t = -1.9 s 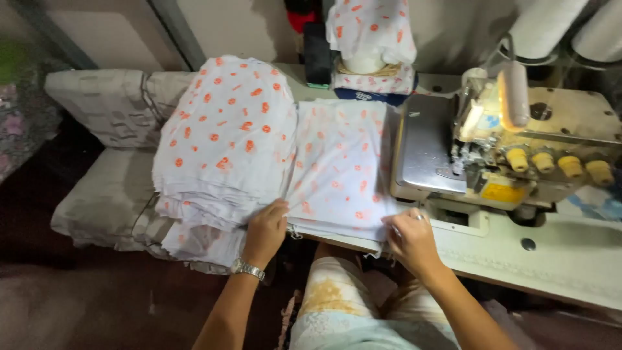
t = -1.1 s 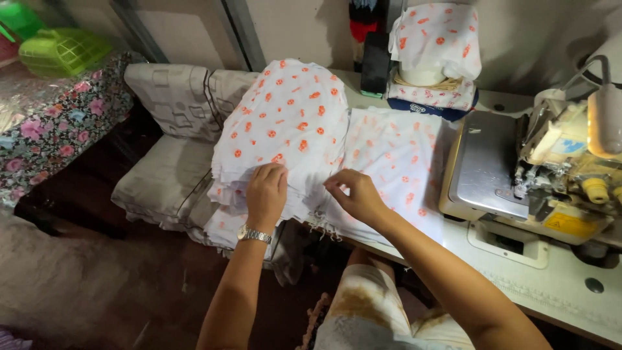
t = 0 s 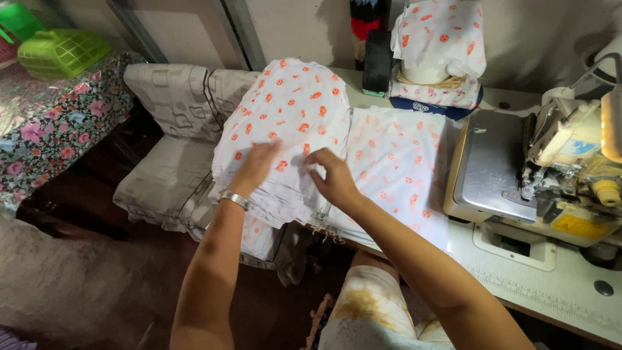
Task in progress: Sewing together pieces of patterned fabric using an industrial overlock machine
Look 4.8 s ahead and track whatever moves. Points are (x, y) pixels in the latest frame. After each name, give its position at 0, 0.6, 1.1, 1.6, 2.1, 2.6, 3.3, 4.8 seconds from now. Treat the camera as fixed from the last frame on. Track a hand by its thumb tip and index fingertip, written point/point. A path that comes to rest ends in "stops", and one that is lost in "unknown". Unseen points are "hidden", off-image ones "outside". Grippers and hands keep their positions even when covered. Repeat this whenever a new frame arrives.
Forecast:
white fabric piece with orange print: (287, 115) (273, 120) (219, 107) (268, 82) (265, 120) (269, 118) (276, 126) (279, 121)
left hand: (279, 144)/(283, 153) (208, 119)/(229, 121) (174, 59)/(179, 63) (192, 62)/(216, 55) (260, 145)/(262, 148) (288, 157)/(291, 153) (295, 177)/(294, 176) (282, 163)/(276, 145)
right hand: (309, 172)/(306, 162) (296, 193)/(293, 177) (301, 193)/(291, 177) (308, 198)/(293, 179) (303, 193)/(293, 176) (313, 187)/(305, 173) (320, 180)/(317, 171) (294, 159)/(295, 154)

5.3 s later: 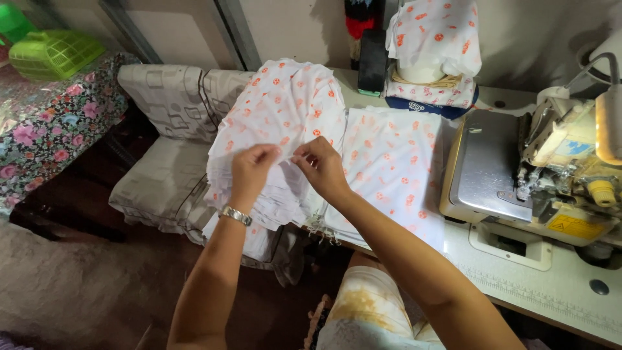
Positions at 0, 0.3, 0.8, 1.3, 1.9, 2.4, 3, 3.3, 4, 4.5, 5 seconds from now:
white fabric piece with orange print: (277, 121) (279, 129) (275, 124) (232, 49) (524, 326) (522, 279) (534, 290) (552, 290) (508, 277) (495, 263) (561, 294)
left hand: (282, 152)/(281, 149) (257, 131)/(256, 127) (205, 91)/(206, 91) outside (568, 228)/(576, 221) (613, 207)/(620, 216) outside (613, 224)/outside (608, 223)/outside (602, 212)/(615, 208) (615, 223)/(620, 218)
right hand: (292, 158)/(295, 153) (302, 194)/(288, 172) (309, 205)/(293, 176) (361, 241)/(348, 228) (543, 267)/(537, 260) (529, 261)/(543, 258) (551, 253)/(569, 251) (567, 253)/(577, 260) (522, 249)/(519, 257) (508, 277)/(506, 280) (499, 331)/(496, 328)

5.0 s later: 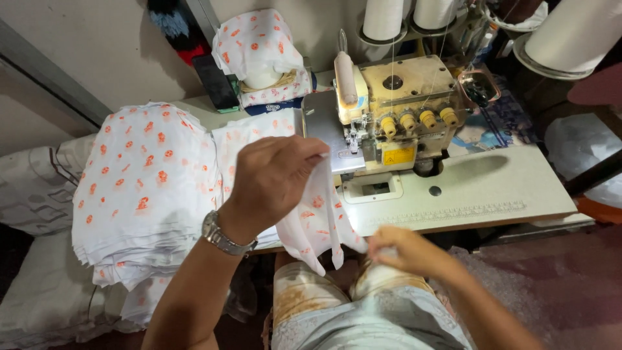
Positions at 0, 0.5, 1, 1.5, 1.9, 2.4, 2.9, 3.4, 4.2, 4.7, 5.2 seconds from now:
white fabric piece with orange print: (315, 216) (325, 224) (323, 222) (325, 222) (319, 216) (315, 208) (305, 194) (326, 220) (322, 221) (320, 222) (324, 233)
left hand: (319, 152)/(326, 147) (334, 165)/(340, 163) (325, 161)/(335, 161) (332, 167)/(340, 165) (321, 160)/(328, 154) (304, 144)/(309, 136) (272, 120)/(281, 114) (343, 159)/(352, 161) (320, 160)/(333, 160) (317, 167)/(329, 163) (319, 191)/(330, 185)
right hand: (377, 260)/(374, 258) (333, 222)/(337, 214) (347, 231)/(356, 216) (346, 207)/(354, 198) (344, 228)/(348, 217) (344, 242)/(351, 237) (365, 241)/(367, 237) (369, 209)/(362, 196) (353, 238)/(359, 228) (356, 234)/(362, 229) (362, 218)/(359, 224)

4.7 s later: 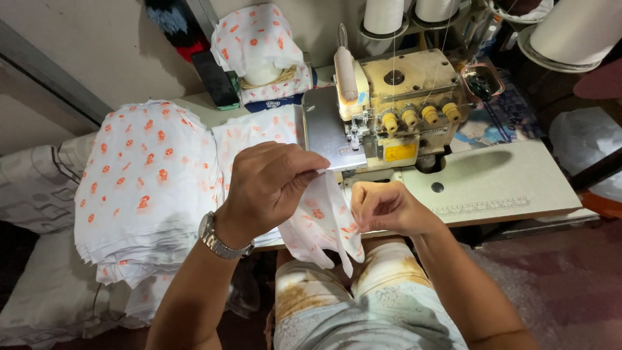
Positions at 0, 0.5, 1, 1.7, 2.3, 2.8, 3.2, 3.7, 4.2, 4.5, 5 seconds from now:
white fabric piece with orange print: (321, 222) (325, 233) (324, 191) (326, 189) (333, 205) (323, 218) (335, 208) (331, 206) stops
left hand: (317, 166)/(329, 163) (319, 192)/(330, 185) (332, 121)/(327, 124) (325, 115)/(323, 117) (318, 147)/(322, 147) (263, 189)/(266, 185) (354, 141)/(354, 140) (349, 143)/(349, 144) (349, 144)/(351, 145) (352, 147)/(354, 147) (353, 148)/(354, 148)
right hand: (357, 233)/(363, 229) (364, 217)/(361, 222) (339, 184)/(346, 176) (357, 181)/(360, 178) (359, 199)/(360, 199) (376, 244)/(368, 236) (364, 223)/(369, 208) (353, 178)/(362, 178) (355, 174)/(361, 173) stops

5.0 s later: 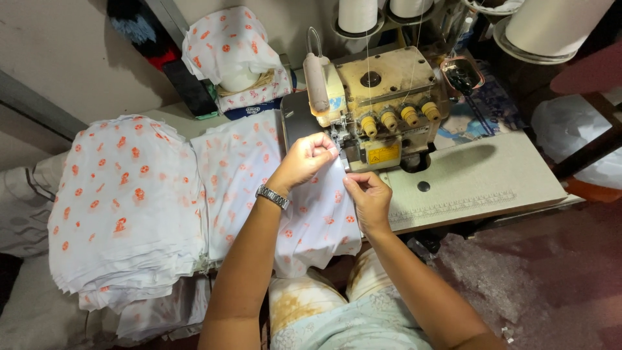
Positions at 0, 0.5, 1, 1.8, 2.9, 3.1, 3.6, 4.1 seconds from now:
left hand: (335, 156)/(335, 155) (334, 154)/(334, 156) (337, 160)/(327, 160) (344, 179)/(343, 157) (336, 184)/(343, 159) (335, 183)/(343, 160) (340, 186)/(346, 168) (355, 203)/(359, 200)
right hand: (343, 178)/(348, 176) (349, 180)/(356, 177) (345, 186)/(351, 183) (350, 177)/(355, 174) (351, 202)/(361, 194) (349, 206)/(358, 192) (352, 203)/(362, 195) (354, 207)/(363, 201)

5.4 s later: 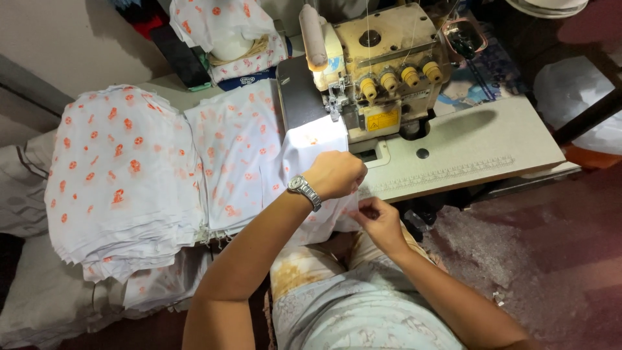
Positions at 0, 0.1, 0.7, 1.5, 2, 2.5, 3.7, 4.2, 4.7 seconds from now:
white fabric piece with orange print: (316, 180) (315, 181) (312, 177) (310, 183) (312, 193) (308, 187) (306, 184) stops
left hand: (353, 187)/(353, 186) (353, 188)/(353, 185) (354, 194)/(356, 193) (307, 157)/(300, 132) (358, 279)/(350, 257) (308, 237)/(314, 225) (292, 213)/(296, 211) stops
right hand: (344, 213)/(353, 206) (351, 217)/(357, 214) (355, 221)/(363, 208) (341, 230)/(345, 222) (347, 253)/(353, 247) (341, 243)/(347, 220) (304, 225)/(303, 228) (303, 220)/(299, 211) (299, 218)/(297, 212)

